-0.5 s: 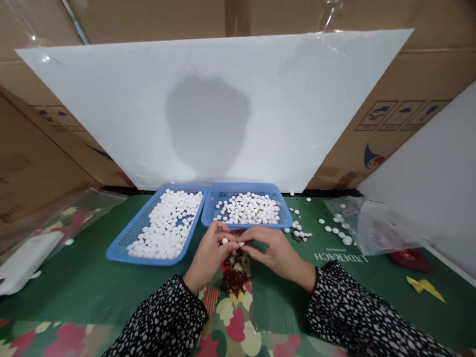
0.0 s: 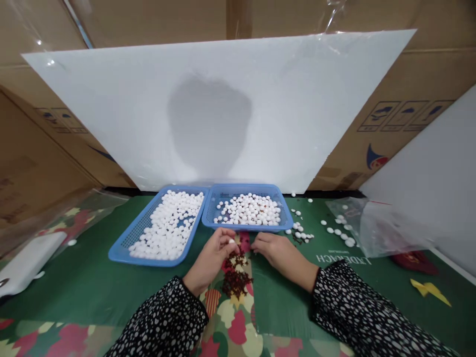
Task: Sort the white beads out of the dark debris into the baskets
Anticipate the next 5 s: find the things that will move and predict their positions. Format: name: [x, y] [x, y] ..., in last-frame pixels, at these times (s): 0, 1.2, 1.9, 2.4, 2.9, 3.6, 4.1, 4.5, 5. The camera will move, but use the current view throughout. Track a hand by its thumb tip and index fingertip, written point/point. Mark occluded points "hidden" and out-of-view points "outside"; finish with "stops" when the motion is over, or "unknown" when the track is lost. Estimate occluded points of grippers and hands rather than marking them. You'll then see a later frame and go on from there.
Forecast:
white bead: [231, 241] [241, 249] hidden hidden hidden hidden hidden hidden hidden
white bead: hidden hidden [230, 242] [239, 244] [243, 246] [243, 249] [243, 229] hidden hidden
left hand: [238, 241]/[238, 239] [244, 250]/[242, 250] [237, 243]/[234, 241] [244, 246]/[245, 239] [248, 246]/[246, 245] [247, 249]/[247, 248] [218, 232]/[213, 231] [180, 238]/[181, 229] [178, 218]/[177, 221]
right hand: [256, 250]/[253, 254] [247, 250]/[248, 253] [270, 234]/[259, 230] [265, 247]/[263, 251] [249, 247]/[250, 249] [247, 250]/[251, 250] [248, 227]/[244, 223] [252, 236]/[245, 236] [243, 264]/[241, 266]

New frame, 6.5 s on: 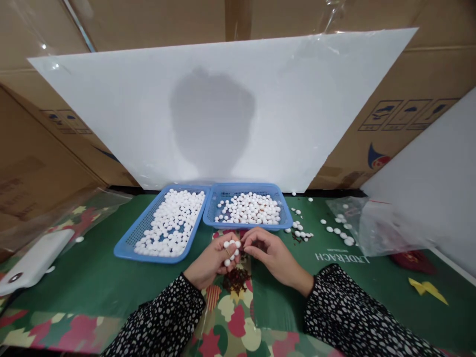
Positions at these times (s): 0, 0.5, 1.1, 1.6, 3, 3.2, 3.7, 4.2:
white bead: [238, 244] [239, 247] [247, 240] hidden hidden hidden hidden hidden
white bead: hidden hidden hidden hidden [239, 247] [255, 221] hidden hidden
left hand: [240, 242]/[240, 250] [243, 243]/[240, 255] [244, 242]/[241, 251] [233, 232]/[239, 238] [243, 241]/[243, 252] [242, 238]/[243, 245] [240, 240]/[237, 242] [243, 241]/[241, 244]
right hand: [245, 247]/[245, 250] [243, 248]/[245, 249] [248, 244]/[247, 242] [249, 255]/[246, 258] [243, 249]/[235, 247] [255, 224]/[252, 220] [254, 263]/[251, 268] [249, 246]/[249, 247]

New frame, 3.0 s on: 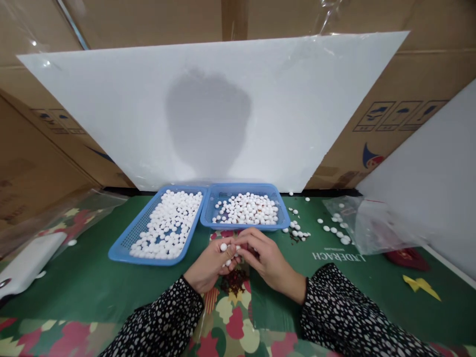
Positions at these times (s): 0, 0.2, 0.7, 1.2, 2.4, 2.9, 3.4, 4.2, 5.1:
white bead: [238, 248] [254, 221] hidden hidden hidden hidden hidden hidden hidden
left hand: [241, 243]/[241, 253] [240, 239]/[241, 246] [239, 241]/[236, 243] [241, 242]/[240, 245] [243, 247]/[237, 251] [229, 232]/[233, 237] [234, 236]/[235, 239] [241, 242]/[237, 245] [231, 231]/[233, 239]
right hand: [241, 250]/[234, 248] [253, 225]/[250, 221] [253, 264]/[250, 269] [248, 247]/[248, 248] [242, 251]/[238, 247] [254, 236]/[246, 233] [250, 243]/[249, 248] [242, 245]/[242, 248] [256, 222]/[249, 217]

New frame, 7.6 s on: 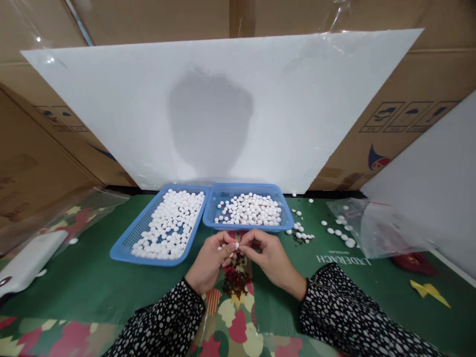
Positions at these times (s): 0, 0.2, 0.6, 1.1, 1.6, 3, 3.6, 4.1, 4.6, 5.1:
white bead: hidden hidden hidden hidden [232, 239] [236, 244] [235, 246] [245, 218] hidden hidden
left hand: [240, 240]/[233, 248] [239, 240]/[233, 248] [231, 234]/[231, 237] [233, 237]/[233, 235] [234, 237]/[235, 239] [240, 244]/[230, 247] [241, 248]/[233, 247] [230, 230]/[230, 238] [234, 236]/[234, 238] [235, 235]/[235, 238]
right hand: [240, 246]/[242, 249] [240, 246]/[240, 244] [254, 215]/[245, 208] [248, 241]/[240, 237] [245, 243]/[245, 247] [240, 244]/[232, 240] [241, 245]/[235, 244] [249, 221]/[241, 216] [249, 246]/[243, 249] [246, 250]/[243, 254]

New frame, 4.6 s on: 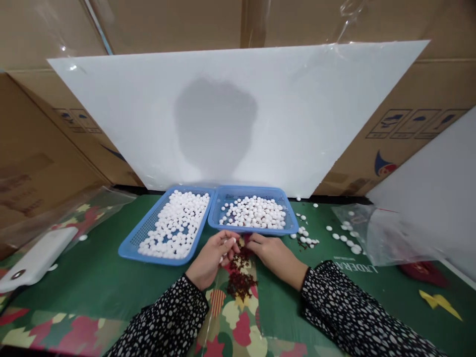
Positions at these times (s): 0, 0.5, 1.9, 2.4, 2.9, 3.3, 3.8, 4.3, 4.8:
handful of white beads: [222, 258] [222, 257] [227, 249] hidden hidden hidden hidden hidden hidden
left hand: [238, 238]/[238, 239] [239, 237]/[239, 240] [245, 247]/[236, 249] [240, 237]/[237, 243] [231, 231]/[231, 242] [232, 234]/[234, 241] [232, 247]/[239, 250] [237, 236]/[235, 243] [243, 240]/[240, 243]
right hand: [252, 249]/[247, 251] [250, 253]/[247, 256] [247, 250]/[237, 247] [241, 238]/[235, 232] [244, 248]/[234, 242] [247, 247]/[238, 240] [247, 249]/[236, 246] [254, 250]/[243, 251] [255, 247]/[251, 254]

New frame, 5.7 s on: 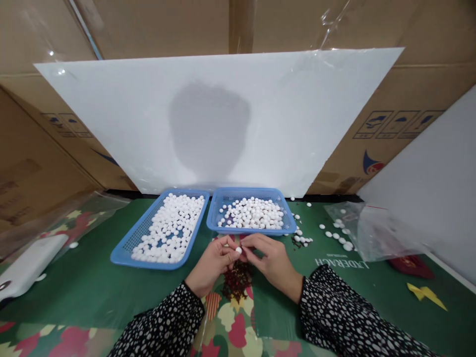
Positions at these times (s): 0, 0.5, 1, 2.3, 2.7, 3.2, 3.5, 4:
white bead: [239, 250] [236, 251] [247, 225] hidden hidden hidden hidden hidden
left hand: [243, 251]/[238, 253] [242, 250]/[234, 253] [235, 236]/[235, 242] [233, 239]/[233, 235] [235, 242]/[236, 241] [237, 243]/[234, 247] [237, 243]/[233, 248] [234, 237]/[231, 244]
right hand: [246, 248]/[241, 249] [244, 254]/[235, 251] [247, 226]/[245, 222] [240, 249]/[238, 256] [241, 247]/[240, 250] [239, 247]/[240, 251] [238, 247]/[239, 250] [242, 243]/[235, 238]

